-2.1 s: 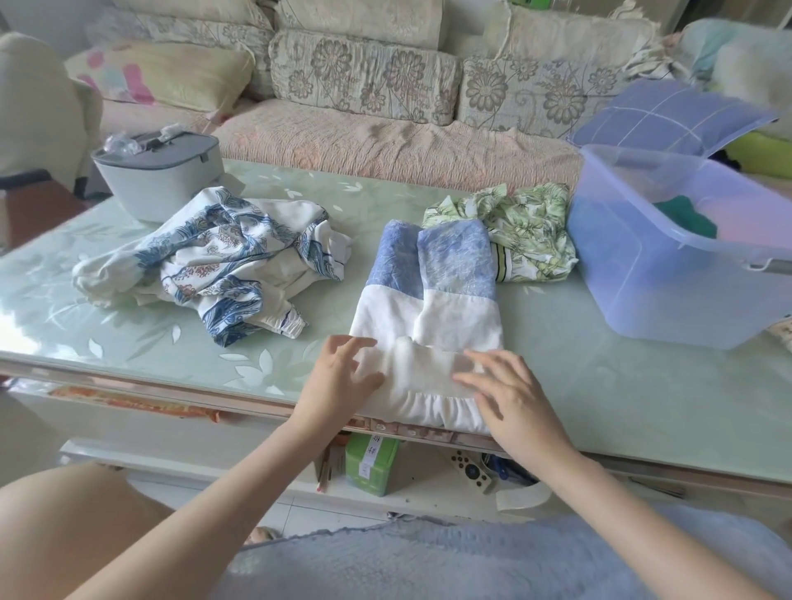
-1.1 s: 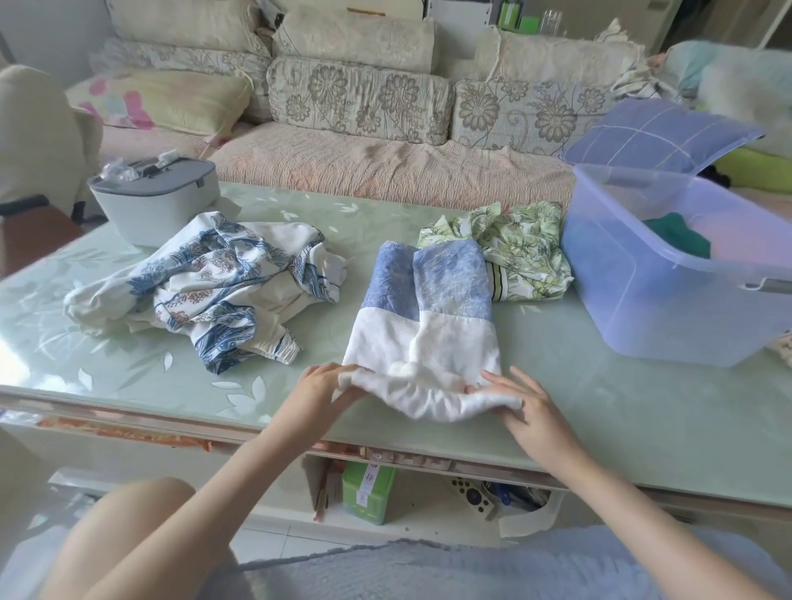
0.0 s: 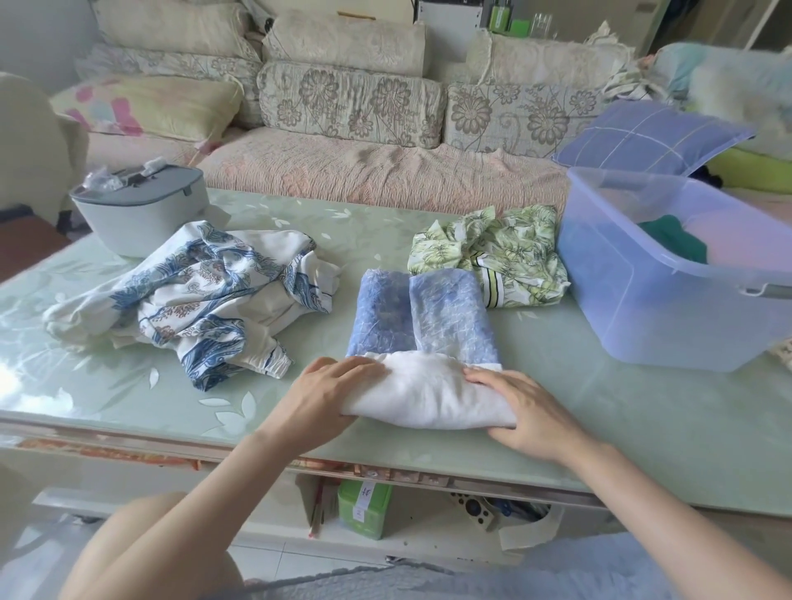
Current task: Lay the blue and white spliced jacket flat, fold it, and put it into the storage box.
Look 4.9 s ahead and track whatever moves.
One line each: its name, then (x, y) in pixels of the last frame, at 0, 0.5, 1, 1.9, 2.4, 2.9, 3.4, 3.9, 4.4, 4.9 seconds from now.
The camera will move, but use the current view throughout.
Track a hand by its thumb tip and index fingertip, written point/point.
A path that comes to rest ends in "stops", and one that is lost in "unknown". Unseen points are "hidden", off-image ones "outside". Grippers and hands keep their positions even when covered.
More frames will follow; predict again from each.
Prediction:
blue and white spliced jacket: (423, 351) (424, 374) (427, 375) (430, 370) (428, 408) (444, 404) (531, 301) (723, 239) (669, 312) (684, 310)
left hand: (363, 404)/(383, 368) (351, 348)/(332, 376) (359, 350)/(351, 326) (369, 341)/(377, 340) (370, 378)/(382, 360) (398, 381)/(401, 378) (484, 302)/(485, 271) (694, 224)/(662, 205) (648, 289)/(628, 288) (669, 312)/(655, 317)
right hand: (485, 427)/(464, 375) (477, 359)/(482, 369) (480, 363)/(489, 358) (485, 361)/(489, 328) (487, 405)/(473, 369) (509, 417)/(490, 382) (607, 303)/(573, 261) (786, 237)/(736, 218) (720, 315)/(685, 304) (737, 317)/(721, 317)

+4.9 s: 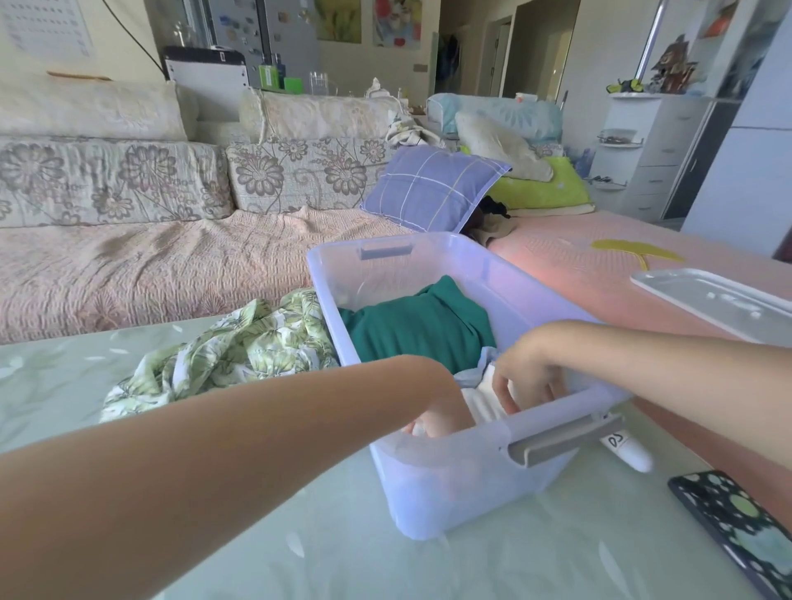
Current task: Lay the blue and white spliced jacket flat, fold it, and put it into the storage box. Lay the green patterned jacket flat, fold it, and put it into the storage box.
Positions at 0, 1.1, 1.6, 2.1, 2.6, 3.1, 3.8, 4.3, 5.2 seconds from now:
blue and white spliced jacket: (485, 405) (469, 408) stops
green leaf-patterned jacket: (235, 353) (235, 353) (235, 353) (235, 353) (200, 409) (137, 555) outside outside outside
left hand: (452, 452)/(446, 450) (432, 417)/(416, 416) (331, 292)/(353, 292) outside outside outside/(8, 519) outside outside outside
right hand: (535, 412)/(522, 408) (492, 422)/(471, 393) (405, 349)/(404, 309) (103, 477)/(154, 401) (104, 560)/(113, 559) (61, 538)/(111, 465) outside outside/(146, 495) (211, 599)/outside

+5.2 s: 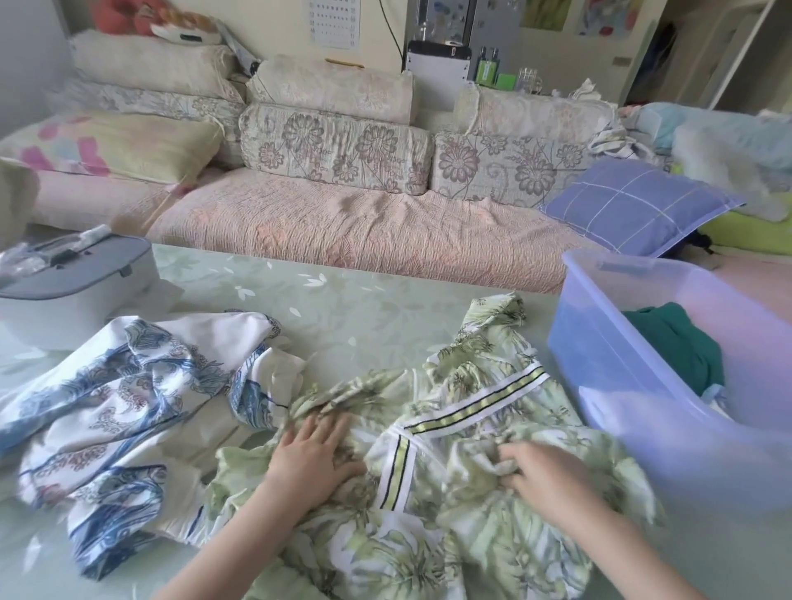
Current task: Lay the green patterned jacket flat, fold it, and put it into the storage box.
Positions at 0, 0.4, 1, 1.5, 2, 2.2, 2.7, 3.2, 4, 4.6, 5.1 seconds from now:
green leaf-patterned jacket: (433, 476) (438, 473) (438, 467) (421, 424) (423, 428) (410, 423) (424, 428) (425, 426) (412, 420) (424, 414) (440, 416)
left hand: (377, 454)/(348, 407) (346, 407)/(336, 402) (351, 450)/(344, 442) (369, 366)/(374, 354) (368, 455)/(347, 414) (380, 463)/(360, 466) (378, 406)/(342, 368) (399, 409)/(390, 373) (372, 374)/(379, 357) (391, 393)/(373, 357) (399, 387)/(377, 360)
right hand: (505, 469)/(495, 468) (506, 434)/(497, 386) (486, 485)/(493, 427) (430, 393)/(403, 357) (492, 428)/(467, 393) (462, 386)/(417, 382) (524, 419)/(526, 409) (429, 399)/(421, 377) (424, 311)/(424, 315) (450, 402)/(461, 359) (478, 403)/(504, 353)

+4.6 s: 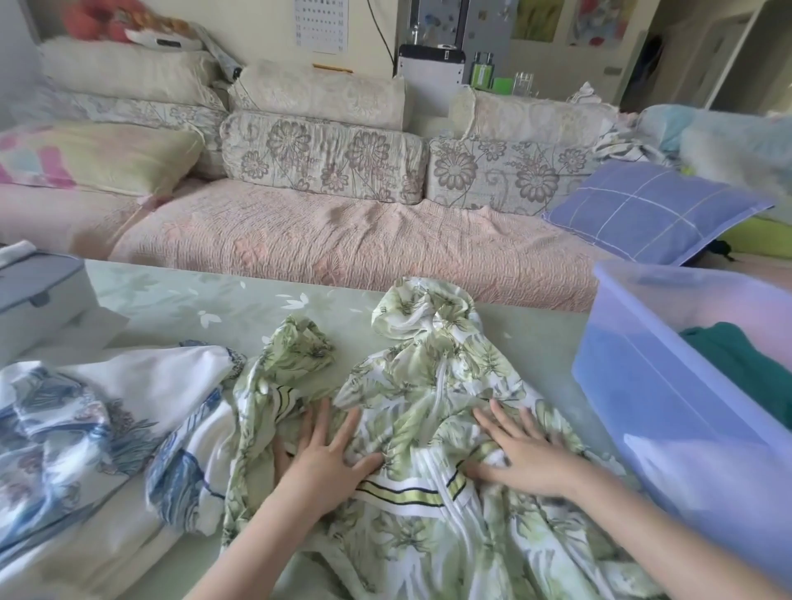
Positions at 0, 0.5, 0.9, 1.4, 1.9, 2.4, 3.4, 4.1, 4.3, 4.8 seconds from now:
green leaf-patterned jacket: (427, 470) (452, 477) (456, 532) (457, 553) (450, 596) (451, 579) outside outside outside outside
left hand: (384, 450)/(361, 400) (394, 452)/(365, 408) outside/(316, 586) outside outside/(206, 544) outside/(267, 599) outside outside outside outside
right hand: (461, 460)/(472, 400) (498, 460)/(524, 390) outside/(502, 574) outside outside outside outside outside outside outside

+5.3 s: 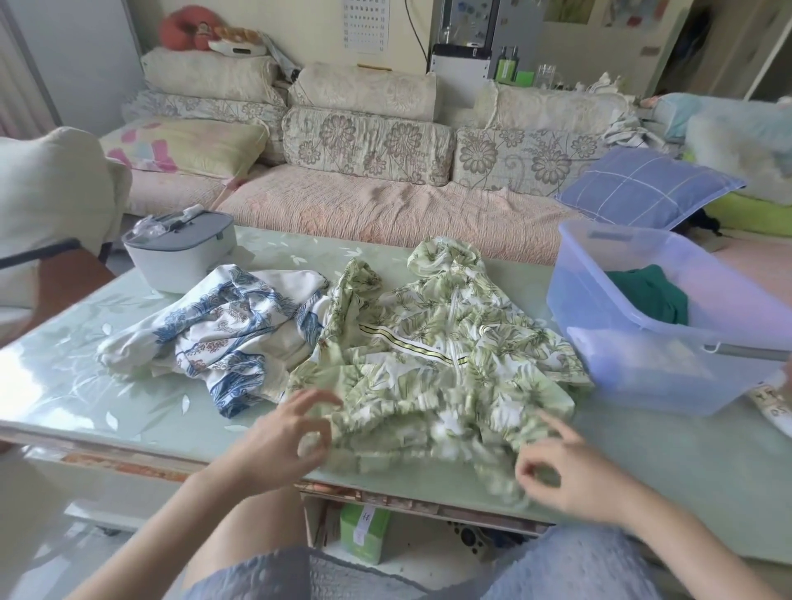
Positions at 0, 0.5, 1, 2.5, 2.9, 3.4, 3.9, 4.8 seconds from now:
green leaf-patterned jacket: (439, 369) (437, 386) (441, 392) (442, 407) (439, 395) (435, 374) (425, 361) (413, 358)
left hand: (328, 444)/(322, 455) (336, 455)/(350, 419) (310, 463)/(330, 457) (324, 385)/(328, 374) (406, 371)/(403, 347) (403, 331)/(392, 312) (369, 316)/(368, 304) (315, 305)/(309, 304)
right hand: (513, 477)/(526, 490) (507, 472)/(525, 457) (569, 485)/(551, 461) (566, 435)/(554, 428) (457, 387)/(464, 354) (446, 347)/(458, 326) (408, 308)/(407, 303) (377, 282)/(370, 285)

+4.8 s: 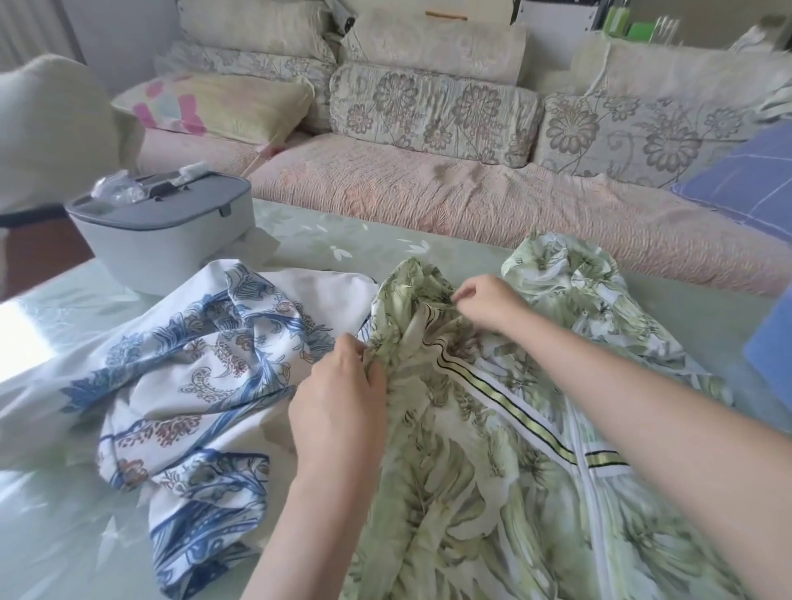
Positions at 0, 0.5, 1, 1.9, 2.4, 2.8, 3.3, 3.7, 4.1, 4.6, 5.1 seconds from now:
green leaf-patterned jacket: (544, 464) (496, 439) (484, 447) (478, 434) (449, 438) (452, 465) (466, 529) (485, 563) (492, 567) (475, 485) (492, 450)
left hand: (372, 351)/(360, 344) (370, 349)/(369, 351) (318, 353)/(316, 344) (291, 325)/(288, 331) (279, 350)/(226, 337) (226, 373)/(223, 331) (180, 480)/(181, 449) (129, 552)/(163, 503) (378, 453)/(403, 413) (559, 446)/(552, 388) (652, 490)/(622, 409)
right hand: (467, 302)/(452, 304) (381, 270)/(414, 269) (166, 207)/(177, 228) (338, 247)/(342, 249) (314, 266)/(311, 262) (315, 339)/(324, 319) outside/(211, 597) outside (520, 516)/(489, 488) (648, 407)/(631, 395) (667, 339)/(670, 344)

